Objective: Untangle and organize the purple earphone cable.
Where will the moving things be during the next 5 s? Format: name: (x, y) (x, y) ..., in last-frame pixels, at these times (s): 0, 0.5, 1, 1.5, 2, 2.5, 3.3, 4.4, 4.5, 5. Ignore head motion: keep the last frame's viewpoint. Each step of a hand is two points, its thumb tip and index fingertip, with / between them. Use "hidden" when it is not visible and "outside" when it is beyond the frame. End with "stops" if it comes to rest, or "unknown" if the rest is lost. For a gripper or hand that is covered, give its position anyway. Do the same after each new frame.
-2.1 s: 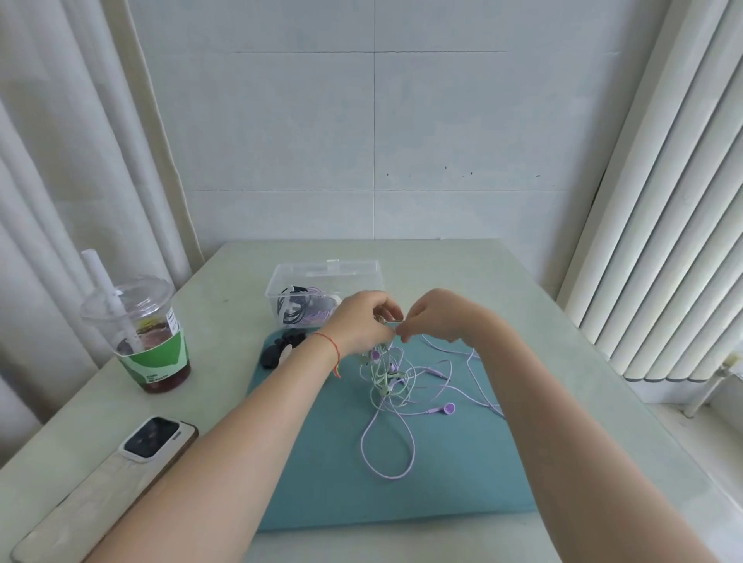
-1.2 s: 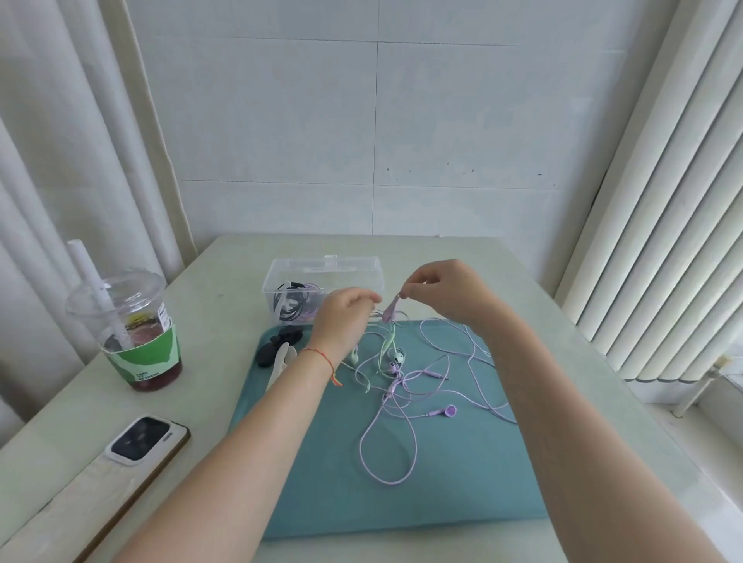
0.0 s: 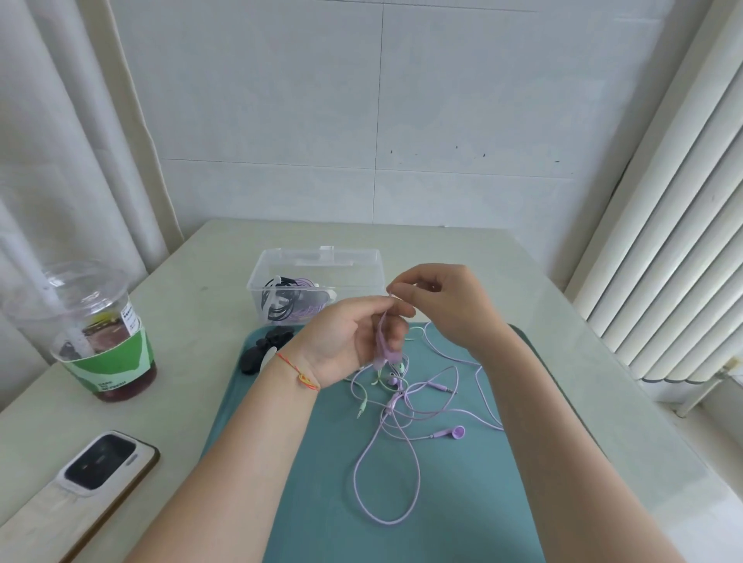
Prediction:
purple earphones: (395, 337) (394, 341) (387, 338) (355, 306) (340, 312) (377, 323) (358, 297) (376, 315) (378, 316) (369, 305)
left hand: (398, 304)/(415, 318) (386, 309)/(392, 321) (385, 286)/(408, 297) (328, 264)/(352, 255) (319, 272)/(339, 264) (376, 295)/(388, 323) (336, 259)/(360, 249) (380, 290)/(392, 327) (386, 289)/(387, 331) (362, 262)/(388, 256)
right hand: (394, 286)/(392, 291) (396, 289)/(386, 298) (396, 288)/(392, 302) (361, 342)/(372, 357) (361, 369)/(352, 387) (381, 298)/(391, 314) (375, 318)/(365, 338) (404, 294)/(397, 310) (405, 299)/(408, 316) (390, 307)/(401, 329)

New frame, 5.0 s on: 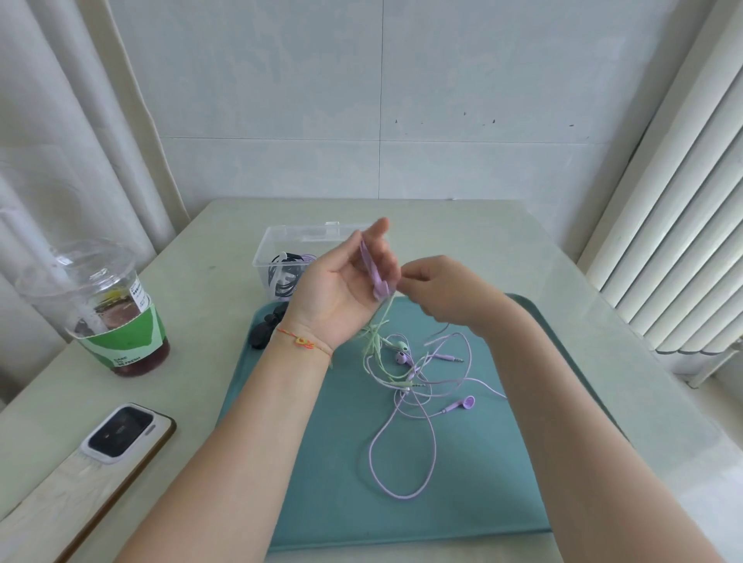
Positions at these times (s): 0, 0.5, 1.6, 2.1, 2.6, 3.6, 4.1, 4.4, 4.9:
purple earphones: (376, 276) (358, 282) (362, 285) (384, 283) (362, 282) (360, 271) (364, 276) (373, 275) (369, 271)
left hand: (368, 233)/(394, 225) (348, 243)/(368, 238) (362, 252)/(376, 254) (380, 243)/(391, 258) (371, 253)/(384, 257) (349, 240)/(369, 239) (367, 251)/(381, 257) (386, 262)/(403, 259) (364, 257)/(371, 249)
right hand: (397, 279)/(409, 300) (377, 294)/(376, 307) (390, 285)/(392, 301) (401, 257)/(396, 272) (390, 285)/(386, 303) (374, 305)/(376, 323) (376, 283)/(371, 297) (385, 275)/(387, 282) (374, 273)/(370, 268)

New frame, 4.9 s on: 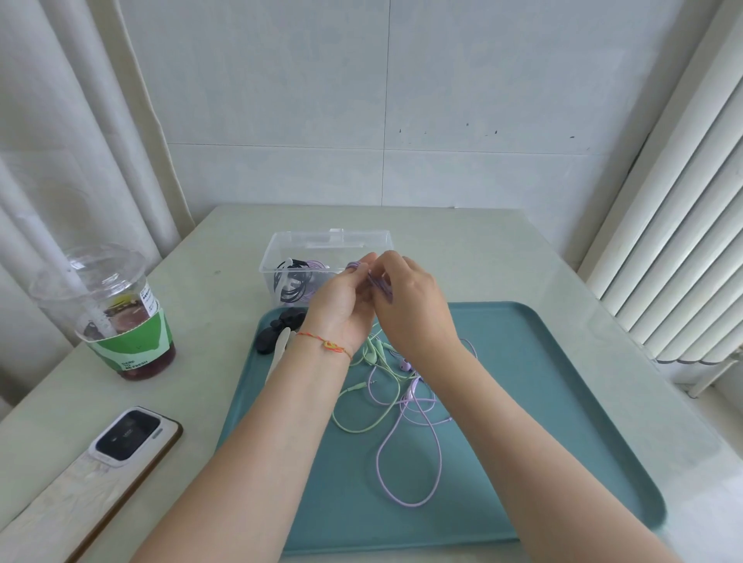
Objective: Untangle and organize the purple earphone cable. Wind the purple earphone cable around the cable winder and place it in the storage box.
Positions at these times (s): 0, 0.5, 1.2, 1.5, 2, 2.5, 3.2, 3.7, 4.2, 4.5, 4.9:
purple earphones: (375, 279) (368, 275) (410, 283) (376, 310) (344, 305) (338, 309) (338, 310) (380, 273) (391, 292) (391, 300) (394, 302)
white cable winder: (280, 351) (280, 351) (280, 351) (280, 351) (280, 351) (280, 351) (257, 360) (332, 292) (359, 302) (353, 308) (347, 311)
left hand: (370, 264)/(377, 257) (380, 280)/(377, 271) (381, 272)/(403, 263) (376, 261)/(384, 297) (333, 266)/(337, 287) (287, 309)/(285, 317) (293, 348)/(284, 353) (359, 260)/(379, 257) (375, 277)/(379, 294) (375, 275)/(373, 300) (375, 274)/(370, 300)
right hand: (380, 280)/(376, 275) (397, 302)/(388, 292) (426, 271)/(425, 269) (380, 285)/(378, 280) (342, 281)/(344, 279) (344, 288)/(346, 289) (346, 288)/(348, 289) (388, 253)/(387, 255) (393, 266)/(394, 266) (389, 276)/(390, 277) (383, 279)/(387, 281)

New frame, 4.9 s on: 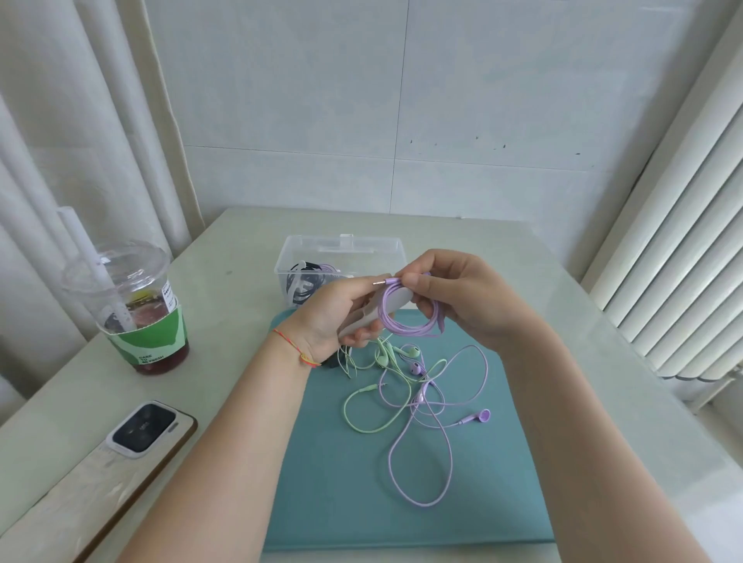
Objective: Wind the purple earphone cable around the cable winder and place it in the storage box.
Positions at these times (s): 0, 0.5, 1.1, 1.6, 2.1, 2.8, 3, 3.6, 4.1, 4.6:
purple earphones: (411, 305) (416, 305) (391, 302) (392, 303) (393, 293) (394, 280) (396, 277) (404, 277) (415, 276) (413, 273)
white cable winder: (378, 309) (384, 312) (380, 288) (379, 285) (378, 284) (378, 275) (384, 274) (392, 269) (403, 270) (403, 265)
left hand: (392, 278)/(387, 302) (408, 281)/(395, 304) (394, 255)/(402, 278) (390, 274)/(390, 267) (367, 266)/(363, 268) (362, 262)/(362, 264) (363, 262)/(368, 263) (375, 269)/(382, 268) (382, 272)/(379, 271) (381, 266)/(378, 267)
right hand: (401, 283)/(405, 285) (414, 275)/(408, 277) (403, 277)/(399, 277) (404, 287)/(398, 281) (417, 294)/(408, 287) (418, 277)/(415, 272) (420, 271)/(414, 266) (430, 261)/(422, 266) (441, 257)/(431, 255) (438, 256)/(431, 247)

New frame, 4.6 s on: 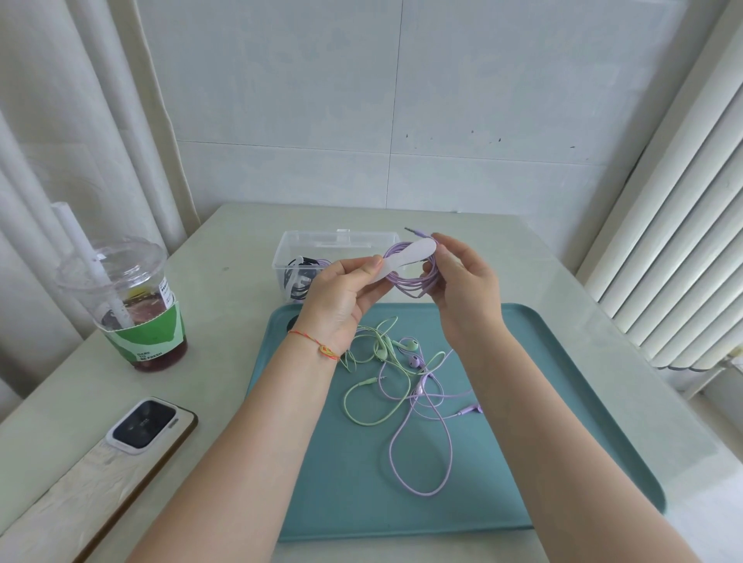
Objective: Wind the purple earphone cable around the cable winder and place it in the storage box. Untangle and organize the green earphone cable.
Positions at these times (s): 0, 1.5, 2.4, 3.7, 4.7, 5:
purple earphones: (411, 267) (394, 275) (401, 281) (359, 287) (350, 284) (355, 287)
white cable winder: (402, 259) (396, 262) (399, 266) (353, 274) (346, 275) (357, 283)
left hand: (379, 260)/(377, 261) (391, 271)/(385, 244) (394, 275)/(396, 250) (346, 265)/(363, 255) (273, 269)/(291, 253) (277, 269)/(294, 258)
right hand: (435, 250)/(429, 240) (411, 256)/(405, 263) (421, 262)/(415, 263) (373, 274)/(374, 277) (367, 264)/(361, 269) (368, 256)/(375, 256)

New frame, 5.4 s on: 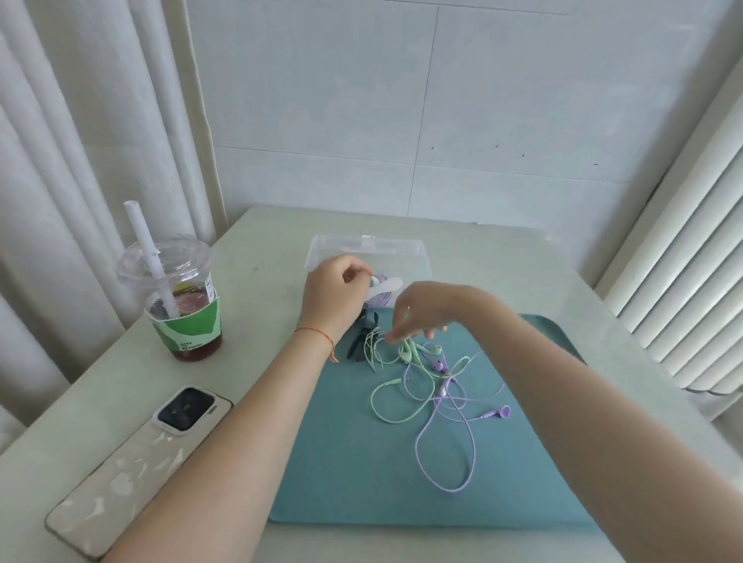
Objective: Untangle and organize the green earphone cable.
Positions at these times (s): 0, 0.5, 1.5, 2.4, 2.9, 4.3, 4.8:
green earphones: (405, 363) (423, 321) (414, 342) (454, 311) (430, 291) (437, 275) (424, 319)
left hand: (359, 276)/(374, 273) (344, 307)/(349, 319) (427, 277)/(429, 283) (395, 239)/(414, 248) (387, 273)/(373, 304) (384, 293)/(389, 309) (446, 285)/(449, 304)
right hand: (391, 339)/(405, 335) (436, 261)/(435, 266) (437, 289)/(425, 273) (466, 302)/(473, 314) (509, 227)/(500, 258) (507, 253)/(503, 265) (445, 278)/(421, 276)

